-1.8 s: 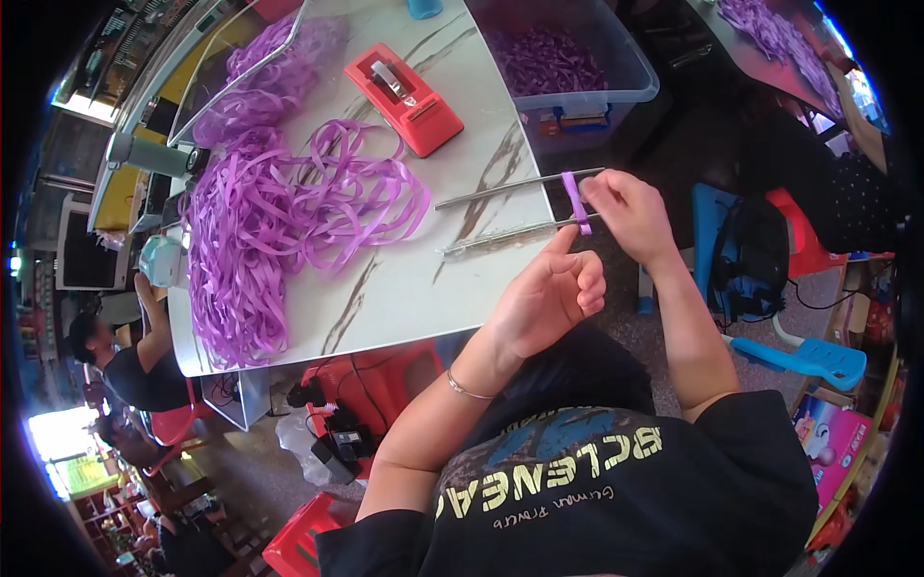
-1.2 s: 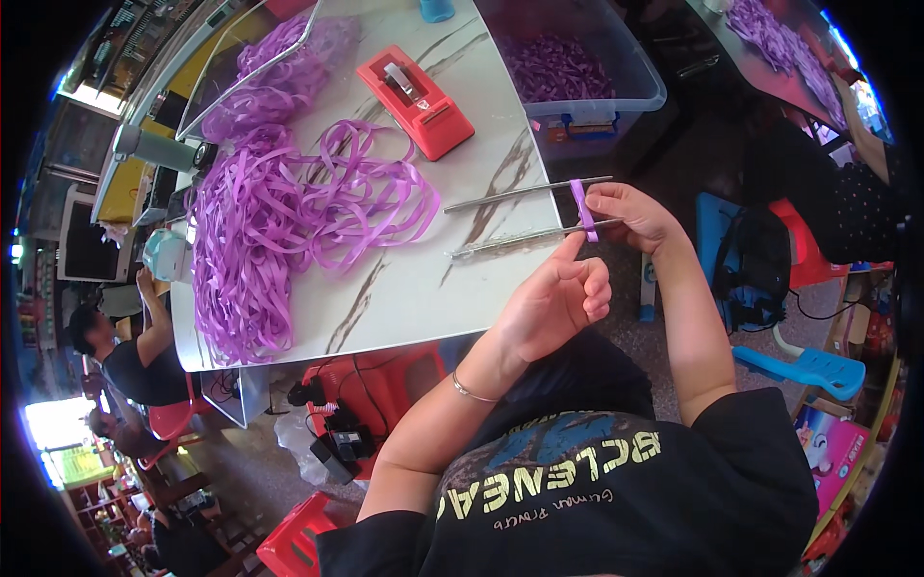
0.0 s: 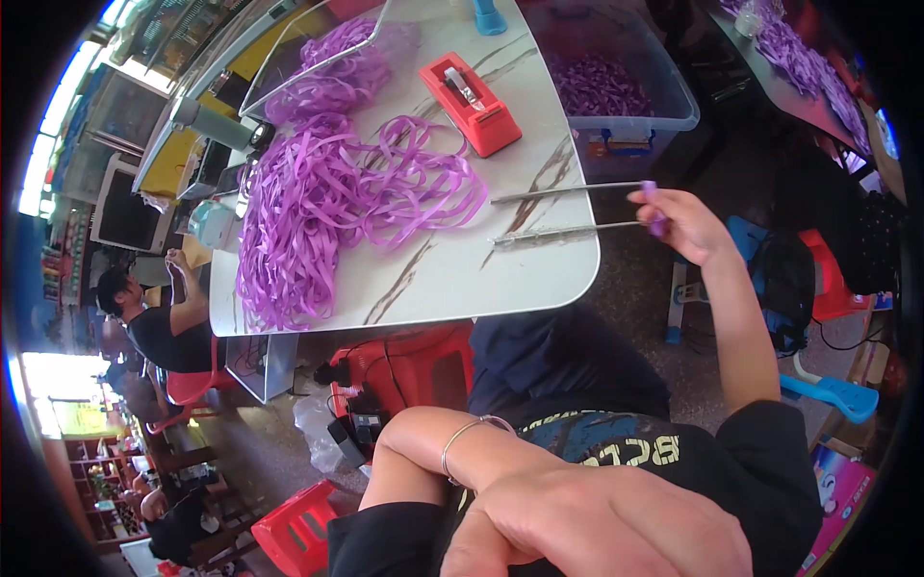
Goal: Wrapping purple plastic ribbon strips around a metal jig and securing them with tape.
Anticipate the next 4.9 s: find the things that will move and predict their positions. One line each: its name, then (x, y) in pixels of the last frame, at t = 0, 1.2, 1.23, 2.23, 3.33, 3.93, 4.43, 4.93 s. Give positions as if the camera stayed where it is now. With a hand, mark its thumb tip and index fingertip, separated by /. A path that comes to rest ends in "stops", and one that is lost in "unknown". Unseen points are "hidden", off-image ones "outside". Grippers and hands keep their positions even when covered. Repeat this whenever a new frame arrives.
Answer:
purple ribbon loop: hidden hidden hidden (369, 179) (625, 260) (654, 255) (681, 262) (671, 258)
left hand: (488, 549)/outside (485, 246)/(482, 240) (453, 222)/(451, 211) (345, 133)/(355, 139) (579, 247)/(580, 270) (625, 309)/(624, 248) (667, 271)/(675, 255) (656, 255)/(664, 250)
right hand: (656, 192)/(640, 200) (596, 208)/(584, 206) (587, 243)/(575, 240) (557, 282)/(546, 277) (686, 257)/(671, 241) (679, 250)/(681, 232) (685, 239)/(684, 220) (683, 229)/(683, 224)

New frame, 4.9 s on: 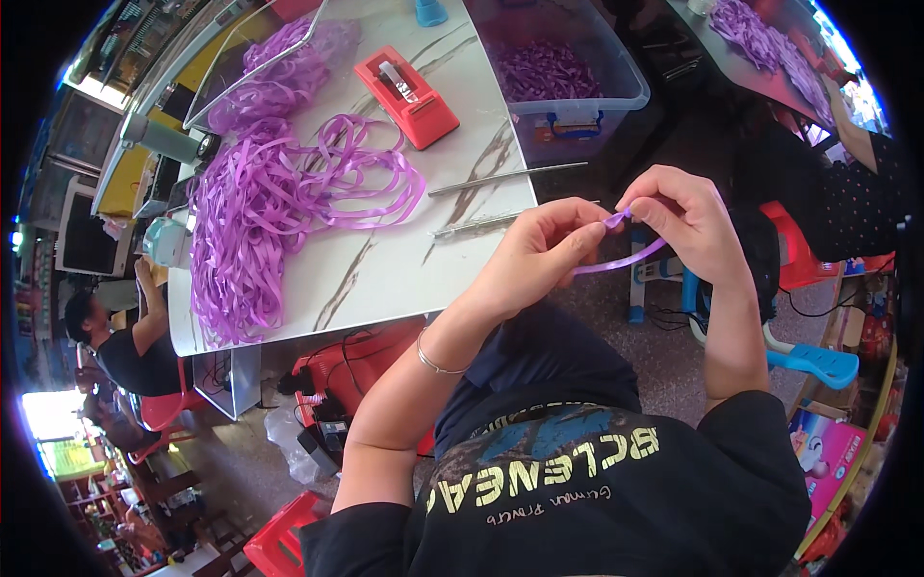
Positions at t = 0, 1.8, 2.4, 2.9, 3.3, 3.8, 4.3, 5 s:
purple ribbon loop: (621, 238) (627, 235) (642, 243) (594, 249) (582, 273) (585, 271) (602, 249) (587, 163)
left hand: (604, 236)/(613, 230) (539, 223)/(539, 243) (532, 246)/(533, 261) (506, 206)/(515, 195) (543, 243)/(568, 227) (541, 258)/(565, 246) (587, 244)/(576, 265) (550, 146)/(549, 148)
right hand: (631, 207)/(631, 202) (698, 247)/(699, 239) (720, 240)/(738, 208) (651, 312)/(684, 272) (649, 264)/(629, 263) (605, 243)/(603, 282) (624, 251)/(622, 252) (601, 178)/(587, 181)

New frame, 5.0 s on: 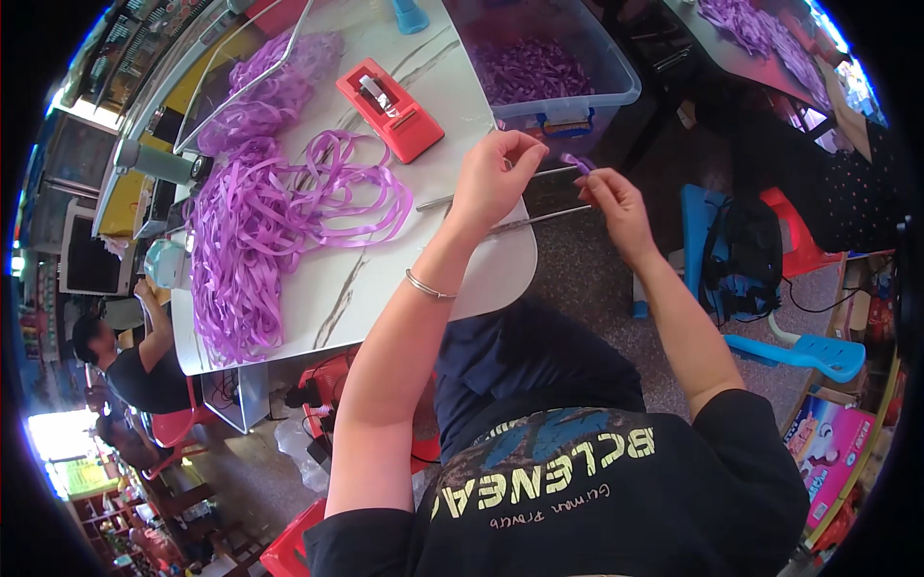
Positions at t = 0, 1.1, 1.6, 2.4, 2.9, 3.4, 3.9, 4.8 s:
purple ribbon loop: (577, 164) (554, 193) (576, 293) (590, 350) (575, 144) (556, 177) (570, 242) (550, 194)
left hand: (537, 151)/(537, 152) (550, 170)/(537, 169) (545, 167)/(535, 166) (544, 160)/(531, 161) (542, 171)/(534, 177) (539, 176)/(539, 174) (532, 175)/(540, 173) (546, 171)/(539, 173)
right hand: (592, 179)/(579, 183) (558, 209)/(549, 208) (595, 378)/(591, 374) (611, 432)/(597, 427) (643, 3)/(576, 20) (529, 133)/(523, 147) (607, 343)/(587, 331) (558, 208)/(547, 210)

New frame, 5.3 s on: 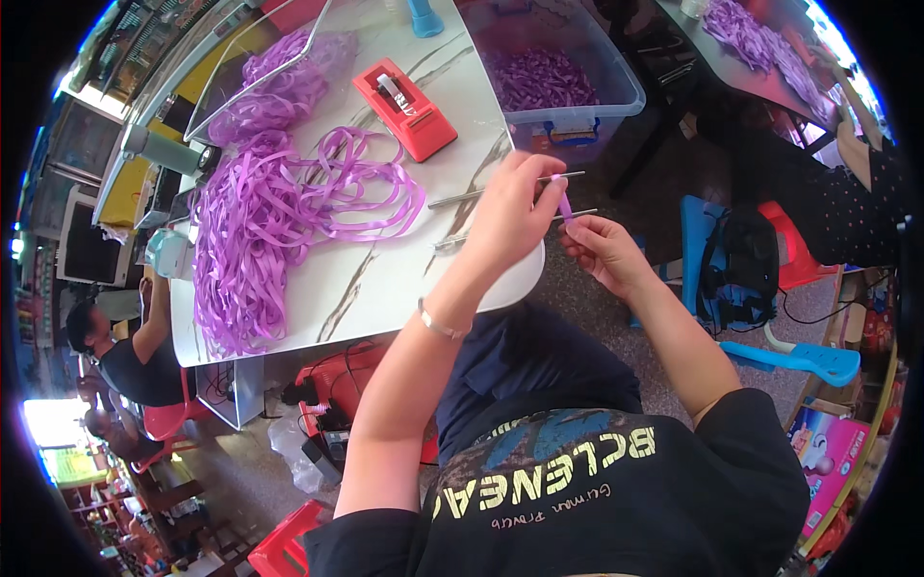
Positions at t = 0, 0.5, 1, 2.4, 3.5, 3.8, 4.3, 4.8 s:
purple ribbon loop: (563, 201) (561, 198) (544, 217) (544, 217) (557, 210) (560, 205) stops
left hand: (559, 182)/(555, 169) (554, 226)/(575, 233) (557, 243)/(563, 235) (560, 246)/(564, 234) (559, 247)/(565, 232) (559, 249)/(568, 231) (559, 250)/(580, 229) (559, 251)/(576, 224)
right hand: (573, 225)/(567, 228) (572, 231)/(566, 235) (597, 187)/(598, 203) (430, 132)/(443, 133) (561, 200)/(581, 188) (569, 188)/(601, 185) (567, 197)/(528, 193) (564, 197)/(558, 207)

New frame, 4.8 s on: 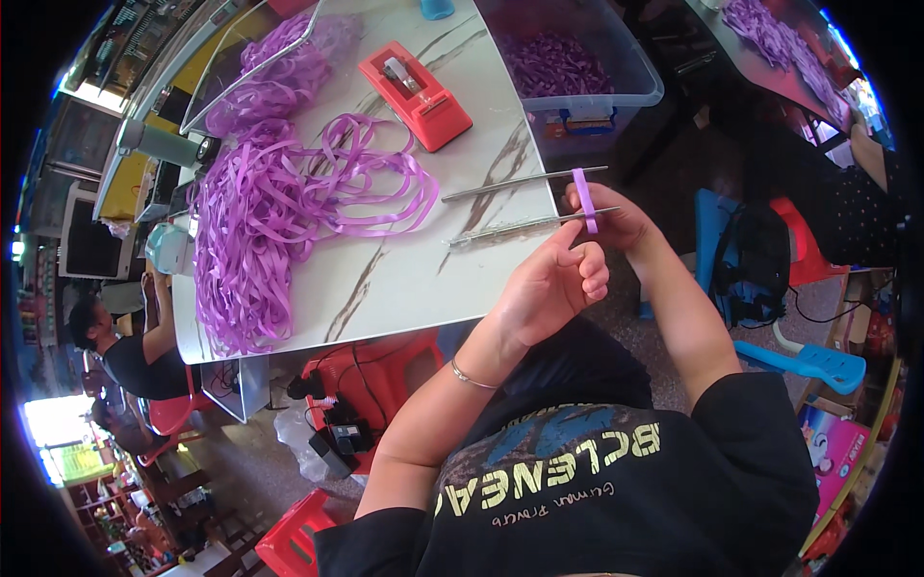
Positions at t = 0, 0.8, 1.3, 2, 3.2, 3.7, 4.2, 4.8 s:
right hand: (582, 190)/(575, 200) (587, 191)/(584, 201) (572, 195)/(561, 209) (607, 175)/(606, 198) (580, 186)/(584, 198) (558, 196)/(541, 201) (577, 180)/(558, 193) (582, 185)/(567, 192)

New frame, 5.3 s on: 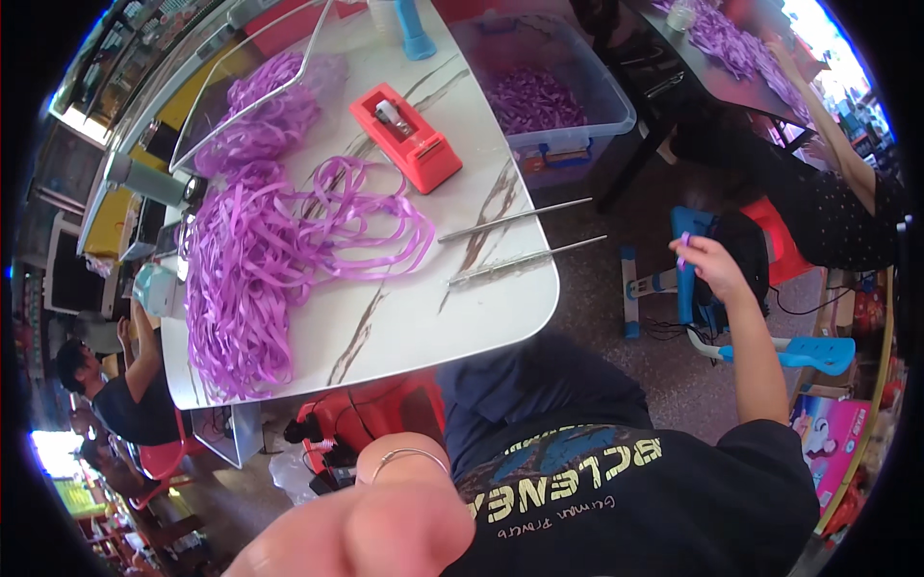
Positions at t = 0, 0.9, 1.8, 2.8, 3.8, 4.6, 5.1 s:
purple ribbon loop: hidden hidden (320, 213) (280, 159) (221, 442) (492, 311) (577, 279)
small tangle of purple ribbon loops: (372, 221) (372, 221) (372, 221) (342, 358) (406, 186) (393, 226) (393, 226)
left hand: outside outside (312, 218)/(307, 217) unknown
right hand: (680, 248)/(672, 247) (565, 175)/(554, 176) (506, 318)/(502, 311) (459, 202)/(412, 172) (363, 165)/(362, 187) (591, 285)/(545, 327) (705, 244)/(697, 247)

